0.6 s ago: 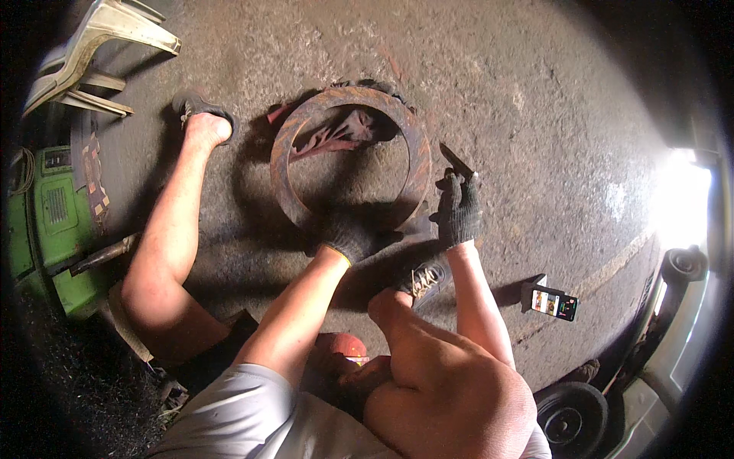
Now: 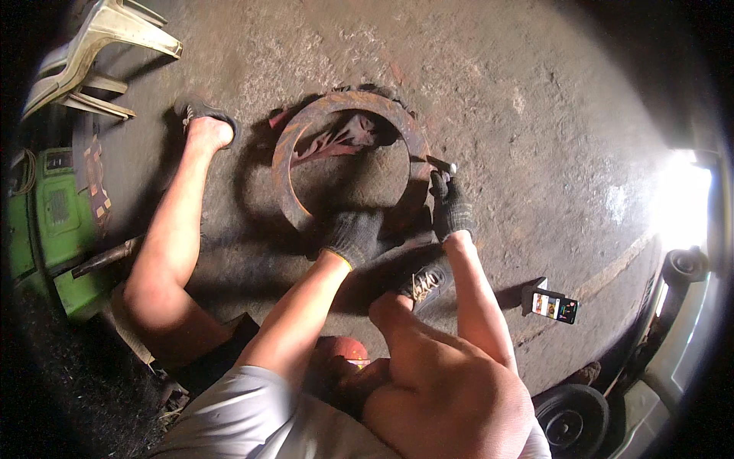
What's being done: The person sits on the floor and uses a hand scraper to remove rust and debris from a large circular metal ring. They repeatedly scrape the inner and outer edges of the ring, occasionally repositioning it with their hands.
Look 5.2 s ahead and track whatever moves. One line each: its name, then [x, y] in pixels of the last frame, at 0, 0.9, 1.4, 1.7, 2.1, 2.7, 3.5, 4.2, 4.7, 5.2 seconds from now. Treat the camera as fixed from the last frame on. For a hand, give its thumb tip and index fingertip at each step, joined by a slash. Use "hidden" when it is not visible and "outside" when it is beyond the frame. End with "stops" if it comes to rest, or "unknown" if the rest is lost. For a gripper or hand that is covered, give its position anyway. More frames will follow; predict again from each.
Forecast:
small chipping hammer scraper: [444, 178] [443, 159] [475, 209] [476, 224] [442, 213] [492, 266] [472, 305] [472, 264] [542, 265] [579, 259]
left hand: [395, 240]/[379, 223] [294, 192]/[279, 187] [298, 166]/[277, 141] [376, 215]/[353, 177] [401, 232]/[396, 220] [316, 184]/[274, 171] unknown
right hand: [440, 177]/[446, 173] [424, 159]/[426, 165] [462, 203]/[457, 206] [463, 231]/[453, 229] [435, 220]/[438, 214] [499, 256]/[497, 250] [455, 321]/[499, 308] [467, 282]/[495, 284] [546, 280]/[543, 280] [586, 267]/[571, 264]

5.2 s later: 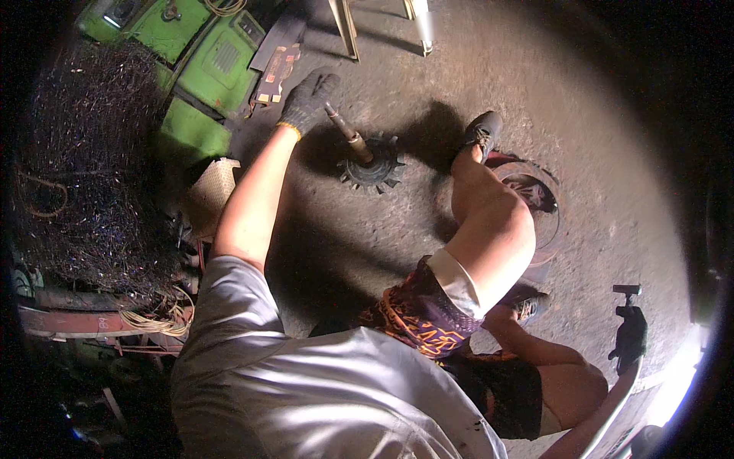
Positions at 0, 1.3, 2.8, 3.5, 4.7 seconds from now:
small chipping hammer scraper: [628, 305] [631, 310] [560, 249] stops
left hand: [331, 81]/[329, 74] [355, 143]/[348, 142] [541, 271]/[539, 262] [538, 266]/[537, 261] [541, 264]/[541, 260]
right hand: [631, 309]/[623, 310] [626, 320]/[622, 316] [559, 250]/[560, 255] stops

